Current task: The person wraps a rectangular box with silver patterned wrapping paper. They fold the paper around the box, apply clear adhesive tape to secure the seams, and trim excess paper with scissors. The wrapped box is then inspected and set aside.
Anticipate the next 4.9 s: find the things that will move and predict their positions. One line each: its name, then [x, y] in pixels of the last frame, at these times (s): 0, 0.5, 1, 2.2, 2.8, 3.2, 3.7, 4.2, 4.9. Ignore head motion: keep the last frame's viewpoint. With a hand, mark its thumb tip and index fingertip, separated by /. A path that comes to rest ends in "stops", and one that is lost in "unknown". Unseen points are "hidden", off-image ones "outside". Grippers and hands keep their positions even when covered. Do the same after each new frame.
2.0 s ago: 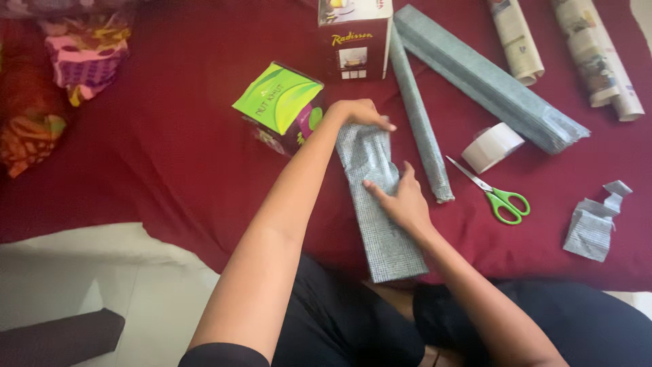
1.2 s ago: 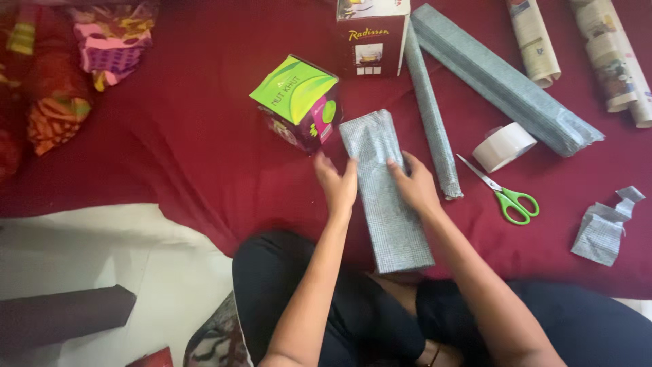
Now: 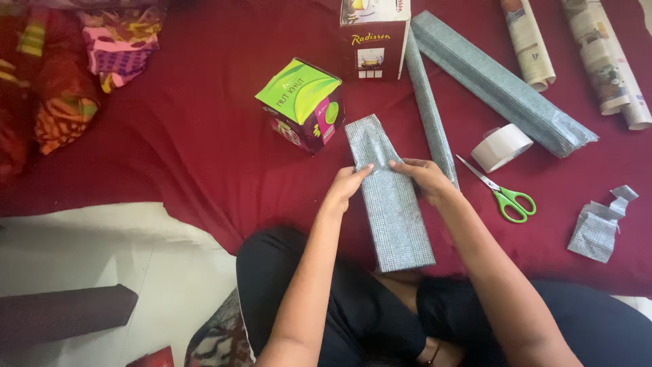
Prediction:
box wrapped in silver patterned paper: [393, 204] [393, 206] [390, 167] [391, 190] [391, 190] [390, 188] [390, 184] [389, 181] [388, 179]
left hand: [371, 166]/[374, 171] [365, 162]/[370, 170] [372, 128]/[373, 142] [393, 255]/[398, 243] [394, 249]/[396, 230] [388, 240]/[387, 221] [395, 225]/[389, 214] [388, 221]/[384, 206] [385, 204]/[378, 192]
right hand: [393, 165]/[399, 165] [396, 163]/[393, 164] [409, 130]/[405, 128] [430, 247]/[419, 240] [426, 242]/[419, 229] [424, 236]/[412, 226] [423, 226]/[422, 217] [420, 218]/[416, 208] [414, 196]/[409, 190]

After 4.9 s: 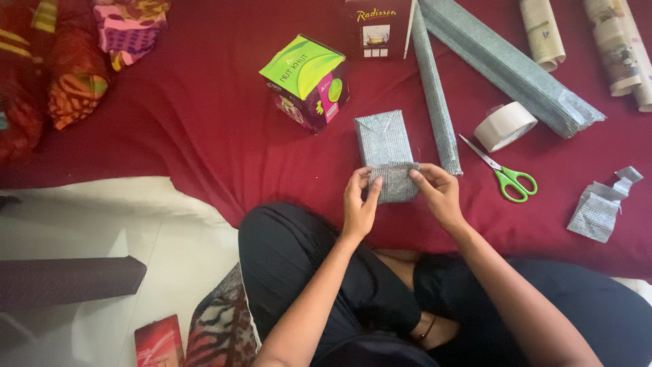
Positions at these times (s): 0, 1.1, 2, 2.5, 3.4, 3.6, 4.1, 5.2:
left hand: [383, 180]/[376, 169] [387, 182]/[381, 178] [385, 185]/[380, 172] [383, 184]/[384, 178] [387, 185]/[386, 178] [387, 186]/[386, 178] [386, 187]/[383, 178] [377, 171]/[375, 162]
right hand: [414, 174]/[410, 169] [406, 173]/[411, 161] [412, 176]/[415, 155] [398, 191]/[395, 170] [401, 189]/[399, 175] [405, 182]/[406, 170] [403, 181]/[404, 172] [396, 174]/[405, 176]

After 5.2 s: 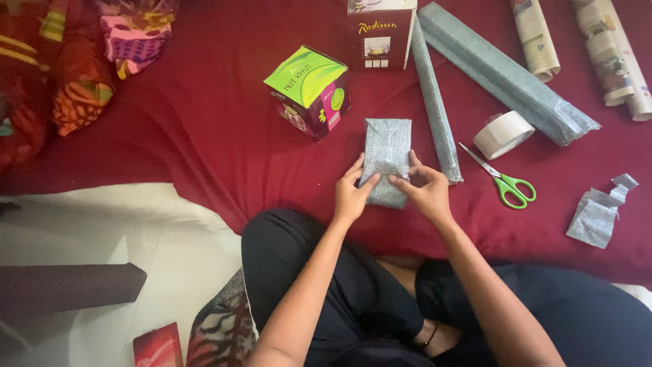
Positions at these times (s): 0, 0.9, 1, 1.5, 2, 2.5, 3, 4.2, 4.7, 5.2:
green-handled scissors: [501, 177] [501, 177] [501, 177] [501, 177] [501, 177] [501, 177] [501, 177] [482, 214] [409, 214] [405, 203]
left hand: [376, 176]/[373, 167] [364, 178]/[359, 161] [365, 175]/[360, 161] [363, 167]/[356, 165] [362, 163]/[356, 165] [350, 166]/[336, 157] [378, 192]/[359, 171] [365, 187]/[349, 157] [362, 185]/[354, 160] [362, 187]/[354, 160]
right hand: [395, 178]/[404, 181] [378, 185]/[389, 163] [379, 183]/[390, 171] [387, 179]/[394, 181] [390, 177]/[394, 178] [386, 177]/[387, 181] [395, 176]/[396, 173] [494, 237]/[490, 237] [413, 233]/[422, 237] [413, 218]/[416, 226]

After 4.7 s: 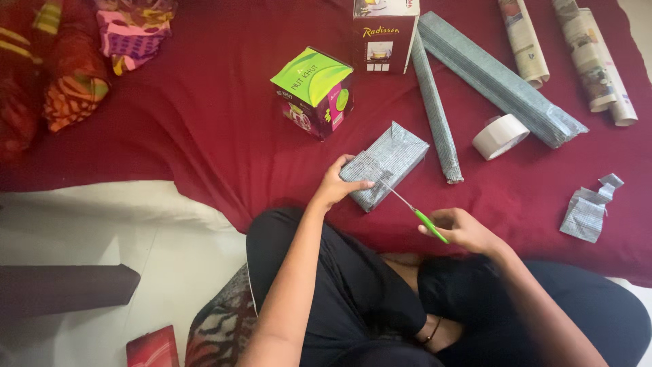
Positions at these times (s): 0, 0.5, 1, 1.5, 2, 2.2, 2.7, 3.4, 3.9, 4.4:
green-handled scissors: [417, 212] [410, 203] [411, 203] [412, 202] [407, 199] [405, 197] [403, 195] [393, 189] [389, 184] [419, 170]
small strip of silver wrapping paper: hidden hidden hidden hidden hidden hidden hidden hidden [383, 167] [405, 136]
left hand: [370, 184]/[360, 160] [370, 186]/[361, 161] [370, 186]/[362, 163] [369, 184]/[369, 170] [369, 183]/[371, 172] [369, 182]/[371, 173] [369, 184]/[371, 173] [369, 185]/[371, 176] [369, 185]/[372, 174] [369, 183]/[370, 171]
right hand: [421, 229]/[429, 234] [420, 216]/[421, 224] [421, 220]/[423, 226] [420, 219]/[425, 228] [414, 214]/[421, 222] [414, 214]/[420, 221] [413, 211]/[419, 217] [401, 204]/[412, 212] [397, 199]/[411, 208] [420, 183]/[431, 190]

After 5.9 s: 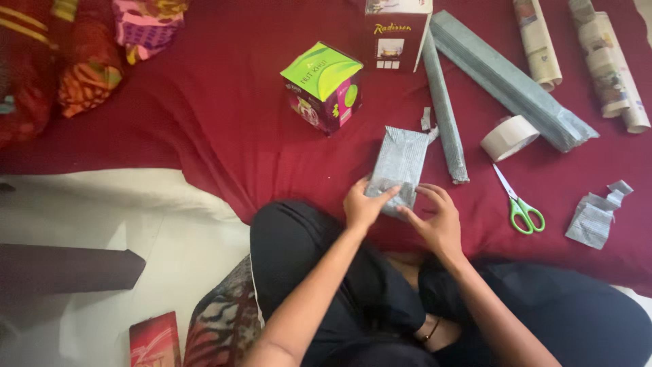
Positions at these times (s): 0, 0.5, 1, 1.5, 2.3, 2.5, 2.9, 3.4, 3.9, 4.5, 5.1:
left hand: [396, 190]/[384, 179] [391, 207]/[382, 189] [391, 196]/[391, 185] [400, 202]/[394, 193] [397, 204]/[391, 191] [396, 204]/[391, 192] [398, 205]/[391, 192] [398, 205]/[392, 197] [398, 203]/[394, 192] [393, 199]/[390, 192] [389, 190]/[383, 181]
right hand: [399, 210]/[415, 189] [420, 203]/[419, 194] [418, 199]/[421, 196] [420, 196]/[439, 185] [416, 198]/[415, 182] [405, 207]/[405, 191] [402, 215]/[407, 199] [405, 216]/[408, 204] [406, 213]/[413, 206] [408, 212]/[409, 201] [408, 211]/[406, 202]

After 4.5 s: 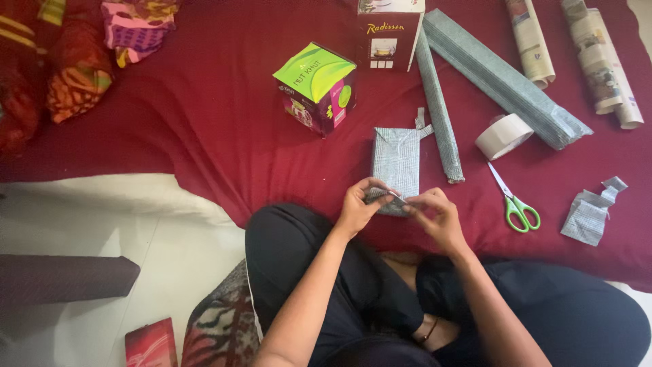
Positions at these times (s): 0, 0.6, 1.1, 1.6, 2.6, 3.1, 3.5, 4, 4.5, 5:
left hand: [391, 198]/[388, 191] [386, 188]/[381, 180] [390, 196]/[392, 191] [393, 203]/[392, 196] [391, 202]/[391, 192] [392, 207]/[384, 195] [395, 197]/[386, 193] [393, 191]/[383, 183] [391, 188]/[368, 166] [394, 180]/[373, 166]
right hand: [406, 211]/[407, 200] [406, 209]/[404, 200] [406, 210]/[404, 202] [406, 212]/[403, 205] [405, 200]/[406, 191] [406, 198]/[407, 190] [403, 195]/[404, 187] [401, 192]/[405, 175] [401, 188]/[428, 165] [402, 182]/[422, 165]

